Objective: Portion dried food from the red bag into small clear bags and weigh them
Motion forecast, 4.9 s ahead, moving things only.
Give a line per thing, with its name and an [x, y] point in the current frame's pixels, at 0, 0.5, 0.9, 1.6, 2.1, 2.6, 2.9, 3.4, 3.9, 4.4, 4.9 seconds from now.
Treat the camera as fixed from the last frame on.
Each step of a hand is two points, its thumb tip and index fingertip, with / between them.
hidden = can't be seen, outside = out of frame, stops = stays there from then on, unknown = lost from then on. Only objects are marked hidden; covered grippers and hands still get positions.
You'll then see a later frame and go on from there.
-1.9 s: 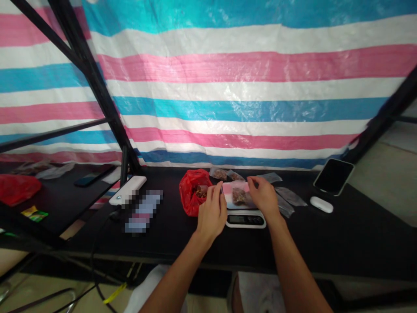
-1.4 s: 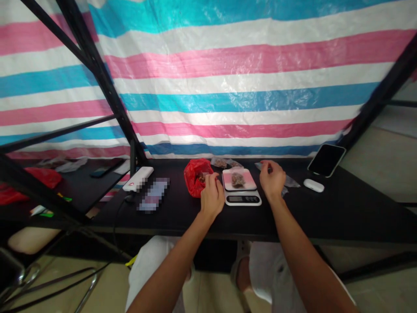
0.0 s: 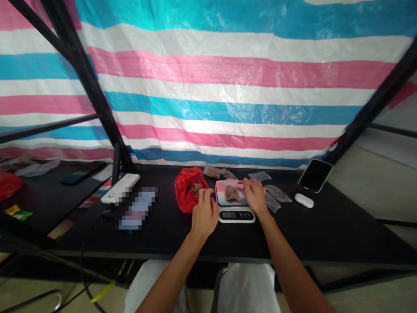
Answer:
small clear bag of dried food: [232, 193] [230, 191] [208, 184] [195, 181] [225, 183] [230, 186] [230, 186] [231, 186] [221, 182] [200, 183] [201, 183]
left hand: [211, 198]/[215, 191] [216, 205]/[222, 206] [218, 207]/[222, 208] [219, 208]/[221, 208] [217, 207]/[221, 209] [216, 205]/[221, 209] [215, 205]/[221, 210] [216, 204]/[222, 210] [217, 206]/[222, 211] stops
right hand: [244, 178]/[237, 183] [233, 183]/[234, 185] [206, 175]/[208, 178] [193, 175]/[191, 178] [217, 176]/[219, 179] [234, 170]/[231, 170] [237, 176]/[231, 172] [232, 188]/[228, 182] [227, 186]/[218, 181] [204, 185]/[200, 186] [206, 184]/[202, 187]

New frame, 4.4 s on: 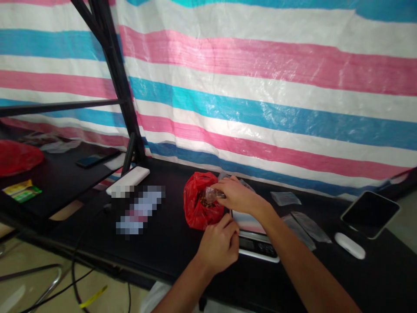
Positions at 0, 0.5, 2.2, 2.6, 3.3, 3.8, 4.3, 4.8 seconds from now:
small clear bag of dried food: [214, 194] [215, 195] [252, 204] [250, 204] [221, 165] [227, 179] [242, 192] [248, 206]
left hand: [231, 232]/[238, 237] [231, 233]/[238, 237] [230, 227]/[236, 235] [227, 225]/[235, 231] [232, 167]/[227, 164] [235, 181]/[232, 179] [251, 188]/[247, 185] [237, 182]/[239, 172]

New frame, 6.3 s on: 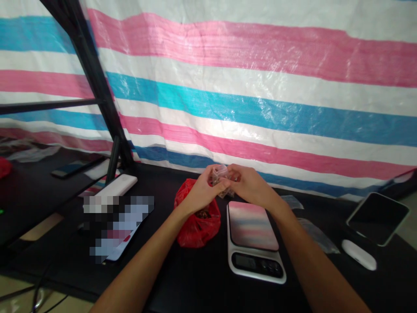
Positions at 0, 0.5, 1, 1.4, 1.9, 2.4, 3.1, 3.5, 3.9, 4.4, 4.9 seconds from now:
small clear bag of dried food: [221, 178] [185, 165] [183, 166] [189, 167] [210, 178] [183, 165] [186, 167] [187, 168] [184, 167] [185, 168] [206, 178]
small clear plastic scoop cup: hidden [202, 204] [195, 209] [209, 183] [215, 174] [199, 207] [201, 200] [199, 200] [192, 215] [197, 199] [214, 175]
left hand: [228, 177]/[224, 170] [194, 157]/[192, 163] [191, 158]/[190, 164] [198, 164]/[194, 164] [221, 181]/[215, 179] [194, 159]/[189, 163] [194, 163]/[191, 165] [195, 165]/[193, 166] [191, 164]/[189, 165] [192, 164]/[188, 166] [219, 180]/[212, 180]
right hand: [223, 181]/[222, 181] [202, 207]/[201, 201] [198, 210]/[189, 209] [210, 184]/[205, 179] [222, 177]/[207, 173] [208, 206]/[195, 210] [209, 202]/[194, 200] [208, 201]/[191, 200] [196, 214]/[182, 212] [202, 200]/[191, 195] [221, 176]/[207, 167]

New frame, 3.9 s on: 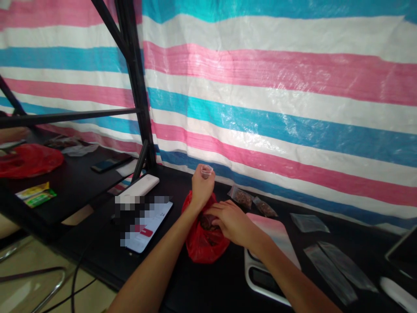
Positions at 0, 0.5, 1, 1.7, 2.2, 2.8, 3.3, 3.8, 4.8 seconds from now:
small clear bag of dried food: [206, 173] [207, 174] [227, 185] [215, 183] [266, 213] [272, 231] [272, 231] [271, 231] [216, 218]
small clear plastic scoop cup: [209, 221] [217, 205] [235, 183] [210, 217] stops
left hand: [213, 171]/[210, 171] [213, 171]/[210, 172] [239, 189]/[232, 188] [224, 170]/[216, 172] [236, 177]/[229, 172] [228, 169]/[223, 167] [226, 170]/[222, 167] [224, 169]/[220, 166] [218, 165]/[215, 164]
right hand: [214, 220]/[201, 217] [223, 206]/[212, 201] [242, 185]/[230, 175] [221, 200]/[221, 190] [268, 225]/[264, 221] [277, 221]/[268, 206] [279, 225]/[271, 213] [274, 236]/[267, 226] [216, 229]/[208, 212]

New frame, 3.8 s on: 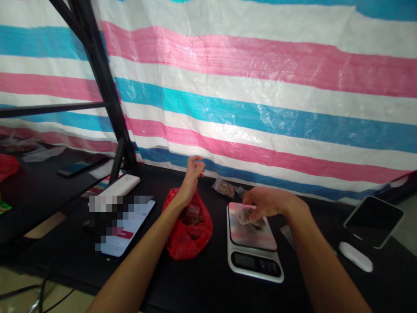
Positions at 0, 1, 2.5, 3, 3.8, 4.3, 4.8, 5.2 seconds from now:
small clear bag of dried food: [250, 217] [198, 211] [249, 208] [249, 208] [249, 208] [249, 209] [227, 210] [206, 211]
left hand: [203, 162]/[200, 160] [196, 159]/[195, 158] [217, 182]/[217, 177] [224, 193]/[223, 193] [215, 195]/[213, 201] [201, 183]/[196, 191] [199, 180]/[197, 190] [197, 178]/[196, 188]
right hand: [253, 221]/[247, 213] [198, 222]/[190, 206] [259, 205]/[250, 193] [256, 210]/[246, 200] [250, 212]/[242, 196] [250, 214]/[240, 196] unknown

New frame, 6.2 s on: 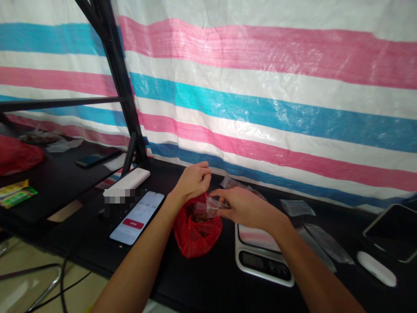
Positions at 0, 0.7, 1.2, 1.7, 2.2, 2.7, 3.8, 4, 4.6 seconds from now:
small clear bag of dried food: [216, 205] [259, 216] [259, 216] [259, 215] [260, 217] [228, 183] [213, 208] [212, 208] [245, 205]
left hand: [207, 175]/[206, 184] [207, 175]/[204, 184] [207, 173]/[204, 183] [206, 172]/[204, 182] [206, 171]/[204, 182] [221, 176]/[220, 182] [200, 155]/[200, 171] stops
right hand: [219, 211]/[209, 200] [261, 206]/[251, 191] [265, 214]/[253, 195] [257, 220]/[254, 214] [260, 221]/[254, 213] [226, 183]/[223, 179] [219, 212]/[213, 206] [220, 211]/[214, 206] [250, 216]/[241, 209]

